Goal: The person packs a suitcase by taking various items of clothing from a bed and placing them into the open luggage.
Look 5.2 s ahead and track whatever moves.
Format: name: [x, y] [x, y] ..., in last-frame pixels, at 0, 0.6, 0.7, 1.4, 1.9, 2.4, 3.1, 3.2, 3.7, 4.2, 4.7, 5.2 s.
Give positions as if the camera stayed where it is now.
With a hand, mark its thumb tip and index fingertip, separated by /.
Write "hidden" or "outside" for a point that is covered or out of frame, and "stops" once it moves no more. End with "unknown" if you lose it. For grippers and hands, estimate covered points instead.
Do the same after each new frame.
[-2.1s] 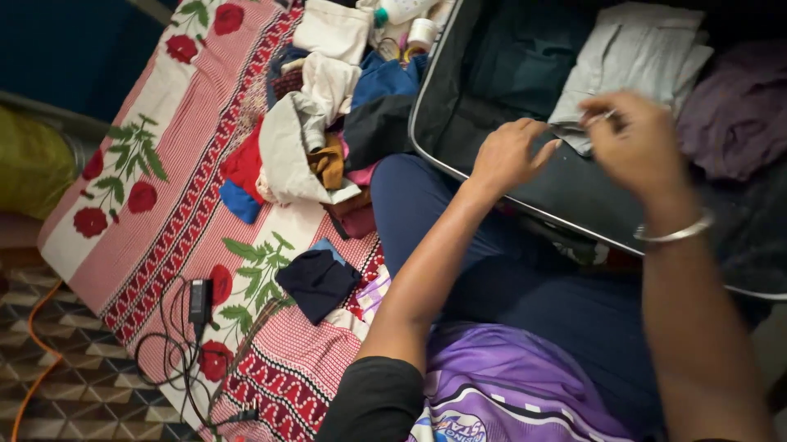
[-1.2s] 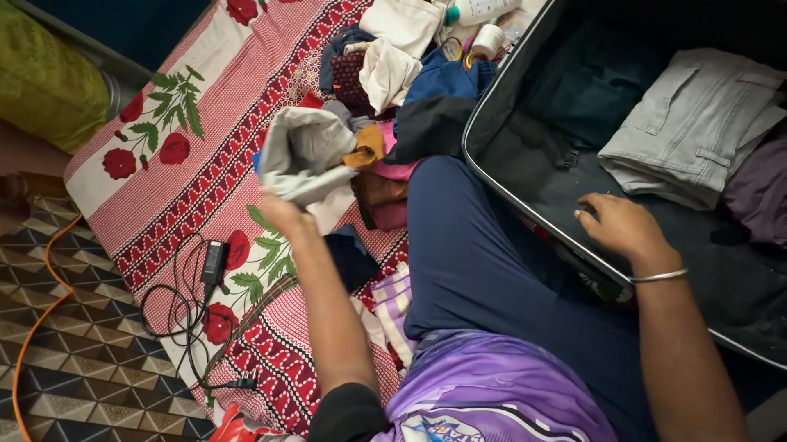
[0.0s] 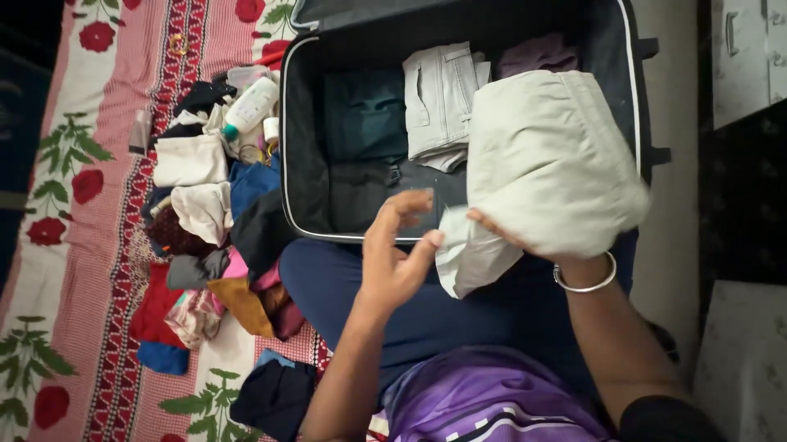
light grey shorts: [547, 172] [539, 232] [531, 236] [433, 192] [466, 175] [493, 172] [488, 110] [483, 116] [535, 185] [450, 113] [511, 122] [442, 129]
left hand: [444, 236]/[427, 200] [450, 208]/[431, 147] [448, 188]/[432, 150] [524, 216]/[527, 198] [488, 185]/[479, 170] [437, 153]/[436, 148] outside [229, 5]/outside [515, 151]/[490, 123] [284, 50]/[291, 31] [324, 140]/[332, 125] [343, 107]/[338, 112]
right hand: [524, 205]/[513, 150] [538, 219]/[526, 173] [528, 216]/[519, 175] [526, 178]/[508, 136] [516, 216]/[516, 159] [589, 158]/[578, 149] outside outside [524, 111]/[516, 84] [612, 63]/[601, 42] [738, 38]/[743, 30] [540, 58]/[549, 47]

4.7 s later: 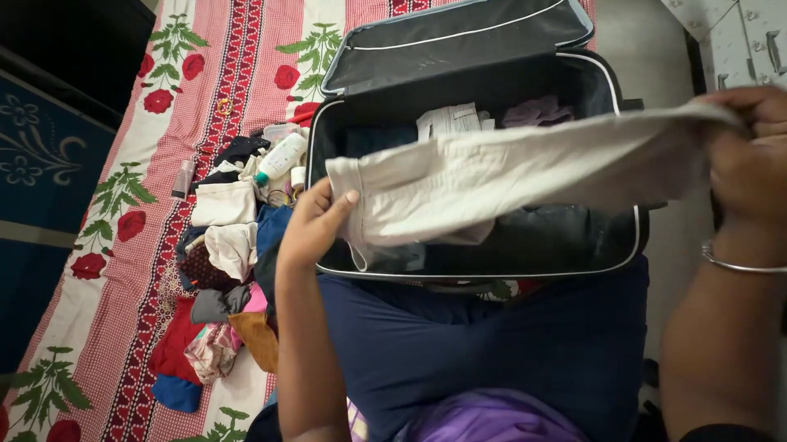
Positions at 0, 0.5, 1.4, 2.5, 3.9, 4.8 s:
light grey shorts: [510, 178] [455, 187] [443, 190] [449, 184] [453, 189] [457, 190]
left hand: [351, 189]/[358, 178] [365, 164]/[361, 168] [375, 188]/[367, 191] [363, 183]/[348, 181] [369, 222]/[352, 213] [388, 239]/[370, 220]
right hand: [697, 117]/[699, 111] [540, 127]/[547, 118] [496, 196]/[498, 143] [535, 127]/[541, 129] [540, 178]/[543, 171] [505, 265]/[493, 260]

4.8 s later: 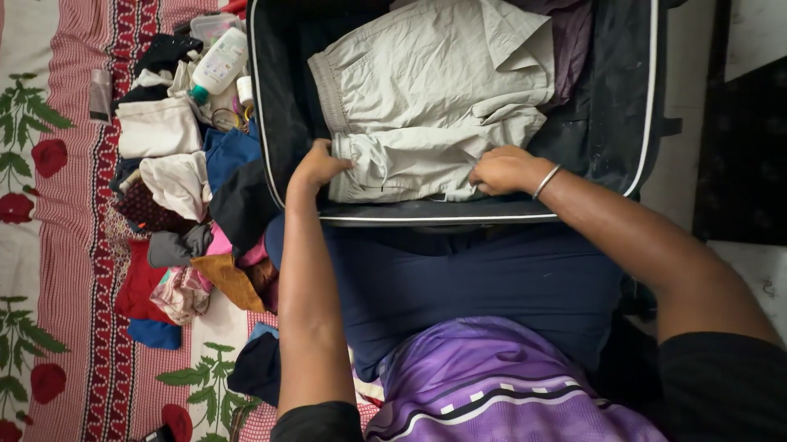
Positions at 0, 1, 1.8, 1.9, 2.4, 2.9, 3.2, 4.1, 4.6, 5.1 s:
light grey shorts: [430, 101] [433, 102] [427, 102] [426, 100] [429, 102] [428, 99] [430, 98] [435, 93] [431, 87] [429, 69]
left hand: [351, 165]/[327, 141] [351, 170]/[346, 166] [345, 168]/[338, 165] [346, 169]/[339, 166] [361, 188]/[350, 176] [357, 205]/[359, 187] [356, 203]/[357, 192] [305, 144]/[306, 144] [300, 112]/[298, 109] [306, 48]/[302, 47]
right hand: [484, 190]/[471, 183] [498, 154]/[511, 143] outside outside [486, 185]/[479, 170] [495, 159]/[499, 152] [498, 150]/[511, 140] [588, 79]/[584, 86] [572, 16]/[574, 23] outside

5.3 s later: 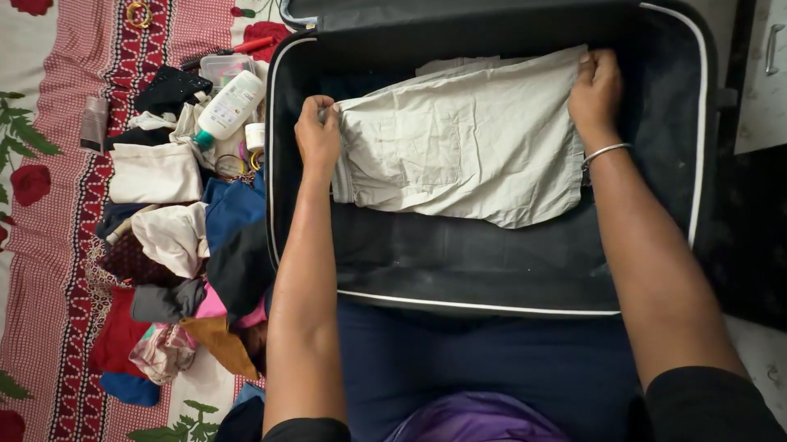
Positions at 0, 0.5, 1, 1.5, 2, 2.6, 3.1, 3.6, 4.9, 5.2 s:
light grey shorts: [461, 141] [461, 141] [456, 140] [454, 139] [457, 168] [418, 242] [412, 287] [431, 356] [479, 268] [494, 235]
left hand: [334, 105]/[330, 103] [334, 98]/[330, 97] [348, 112]/[331, 102] [351, 124]/[335, 113] [353, 185]/[344, 168] [360, 290]/[364, 272] [348, 399]/[347, 395] [397, 408]/[403, 400] [259, 227]/[236, 212] [303, 209]/[292, 194]
right hand: [587, 57]/[587, 58] [590, 56]/[591, 54] [570, 73]/[577, 68] [533, 81]/[530, 54] [547, 103]/[555, 99] [517, 227]/[511, 207] [521, 223]/[521, 201] [505, 307]/[516, 282] [700, 189]/[720, 183] [711, 181]/[734, 175]

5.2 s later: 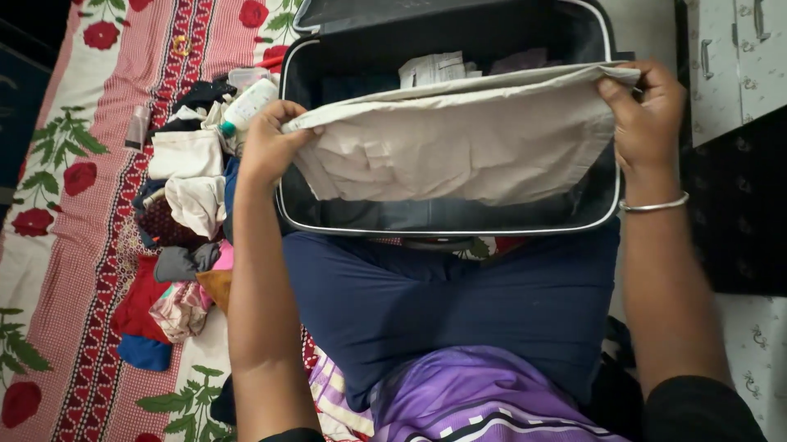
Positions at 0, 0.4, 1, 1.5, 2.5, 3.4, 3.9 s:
light grey shorts: [455, 138] [447, 151] [441, 137] [438, 143] [444, 144] [442, 139] [444, 146]
left hand: [317, 132]/[310, 119] [341, 141]/[329, 131] [426, 170]/[421, 128] [402, 172]/[383, 120] [420, 161]/[395, 110] [422, 171]/[409, 149] [388, 200]/[389, 195]
right hand: [602, 82]/[613, 72] [551, 81]/[557, 71] [432, 160]/[431, 124] [477, 121]/[488, 91] [446, 127]/[450, 100] [477, 154]/[487, 143] [495, 208]/[493, 195]

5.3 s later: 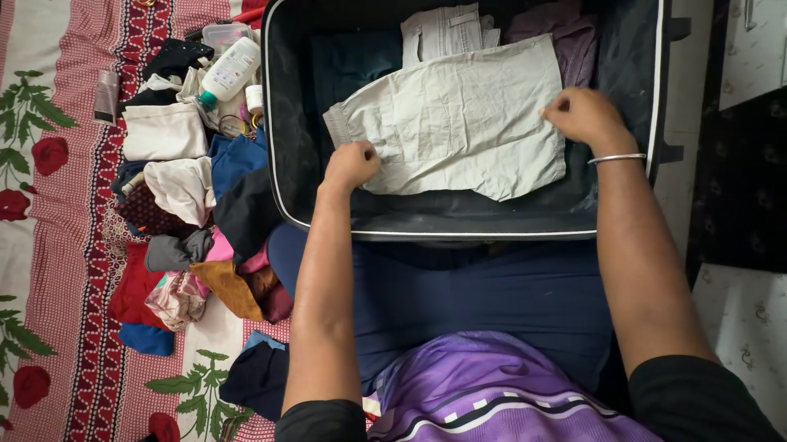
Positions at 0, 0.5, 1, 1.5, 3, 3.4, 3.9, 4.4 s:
light grey shorts: [453, 123] [450, 123] [455, 123] [454, 125] [422, 135] stops
left hand: [373, 158]/[371, 156] [354, 143]/[326, 136] [358, 137]/[351, 138] [366, 136]/[365, 134] [358, 140]/[337, 138] [384, 135]/[368, 110] [475, 175]/[482, 125] [462, 170]/[469, 116]
right hand: [541, 116]/[555, 113] [542, 116]/[574, 100] [541, 115]/[562, 110] [533, 107]/[543, 101] [453, 132]/[465, 90] [491, 118]/[510, 102] [480, 177]/[498, 169] [493, 195]/[510, 188]

